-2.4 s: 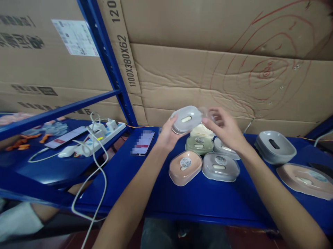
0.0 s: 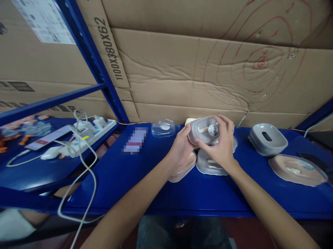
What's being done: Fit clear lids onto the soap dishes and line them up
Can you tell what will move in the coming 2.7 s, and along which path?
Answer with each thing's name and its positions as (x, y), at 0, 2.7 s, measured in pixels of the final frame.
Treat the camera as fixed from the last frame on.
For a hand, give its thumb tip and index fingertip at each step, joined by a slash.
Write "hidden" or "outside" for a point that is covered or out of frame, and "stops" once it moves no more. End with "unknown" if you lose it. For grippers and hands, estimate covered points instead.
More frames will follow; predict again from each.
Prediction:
grey soap dish: (204, 132) (166, 142)
clear lid with sticker: (206, 129) (166, 140)
left hand: (193, 121)/(201, 122) (159, 135)/(158, 137)

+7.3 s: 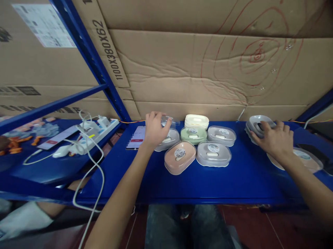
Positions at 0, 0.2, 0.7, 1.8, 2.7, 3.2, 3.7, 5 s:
grey soap dish: (261, 126) (262, 126) (196, 116) (166, 113) (192, 126) (195, 129) (204, 123) (212, 122)
cream soap dish base: (197, 120) (197, 120) hidden (196, 119) (192, 126) (195, 129) (204, 123) (211, 122)
left hand: (170, 119)/(167, 117) (168, 116)/(168, 116) (167, 110)/(177, 116) (164, 117)/(163, 111) (184, 121)/(185, 118) (191, 127)/(187, 122) (180, 118)/(181, 116) (177, 123)/(172, 116)
right hand: (252, 130)/(262, 124) (254, 128)/(263, 124) (197, 129)/(196, 113) (198, 125)/(198, 118) (195, 142)/(209, 115) (205, 127)/(205, 124) (212, 123)/(215, 122) (222, 117)/(223, 121)

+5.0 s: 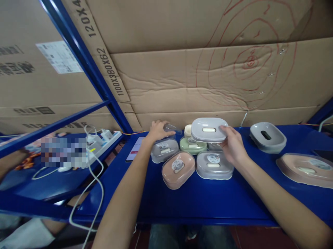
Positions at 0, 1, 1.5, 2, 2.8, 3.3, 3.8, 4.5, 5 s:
grey soap dish: (210, 130) (203, 134) (204, 134) (203, 133) (205, 121) (213, 129) (216, 132) stops
cream soap dish base: (209, 130) (203, 137) (202, 137) (202, 136) hidden hidden hidden hidden hidden
clear lid with sticker: (170, 129) (202, 132) (203, 132) (202, 131) (209, 117) (213, 126) (216, 130) stops
grey soap dish: (267, 136) (267, 136) (267, 136) (267, 136) (267, 136) (267, 136) (267, 136) (260, 123) (193, 123)
left hand: (176, 133)/(171, 125) (205, 148)/(196, 122) (205, 148)/(196, 122) (206, 148)/(196, 122) (180, 122)/(184, 118) (171, 120)/(176, 120) (180, 134)/(179, 130) (175, 133)/(174, 130) (176, 129)/(177, 127)
right hand: (219, 125)/(221, 128) (219, 126)/(212, 128) (220, 128)/(215, 131) (216, 126)/(212, 128) (228, 115)/(232, 115) unknown

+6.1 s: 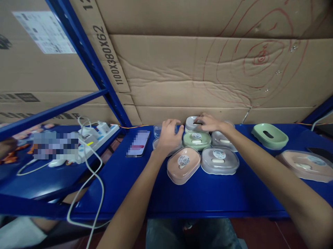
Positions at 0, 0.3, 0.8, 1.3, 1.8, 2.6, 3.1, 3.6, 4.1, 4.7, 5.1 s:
grey soap dish: (196, 124) (197, 124) (198, 124) (198, 121) (198, 123) (195, 124) (196, 122) (195, 114) (218, 106) (222, 117) (208, 128)
cream soap dish base: hidden hidden hidden (196, 129) (195, 130) (194, 131) (196, 127) (193, 122) (211, 110) (209, 122) (205, 129)
left hand: (181, 126)/(181, 124) (180, 126)/(181, 124) (181, 127)/(181, 125) (181, 127)/(181, 125) (181, 127)/(181, 125) (180, 127)/(180, 125) (180, 128)/(181, 125) (184, 117)/(185, 121) (185, 124)/(182, 126) (185, 123)/(183, 127) (188, 115)/(199, 122)

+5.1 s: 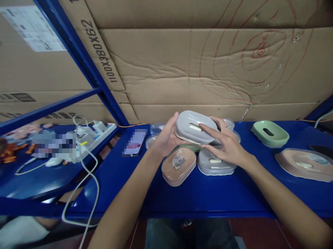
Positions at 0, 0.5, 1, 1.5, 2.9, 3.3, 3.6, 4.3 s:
grey soap dish: (196, 127) (196, 127) (215, 118) (212, 121) (209, 124) (208, 123) (200, 126) (198, 129)
cream soap dish base: (195, 128) (196, 127) (215, 118) (212, 121) (208, 124) (208, 123) (200, 126) (197, 128)
clear lid with sticker: (158, 128) (158, 128) (158, 128) (163, 127) (161, 122) (166, 109) (190, 117) (196, 124)
left hand: (182, 113)/(194, 120) (191, 128)/(191, 120) (162, 121)/(160, 117) (158, 129)/(161, 123) (158, 122)/(150, 117) (155, 116)/(151, 108) (175, 119)/(174, 109) (190, 125)/(186, 118)
right hand: (202, 145)/(198, 123) (207, 132)/(208, 116) (222, 121)/(220, 121) (221, 123)/(219, 121) (217, 125)/(217, 124) (216, 124)/(218, 123) (212, 124)/(211, 125) (209, 128)/(210, 129)

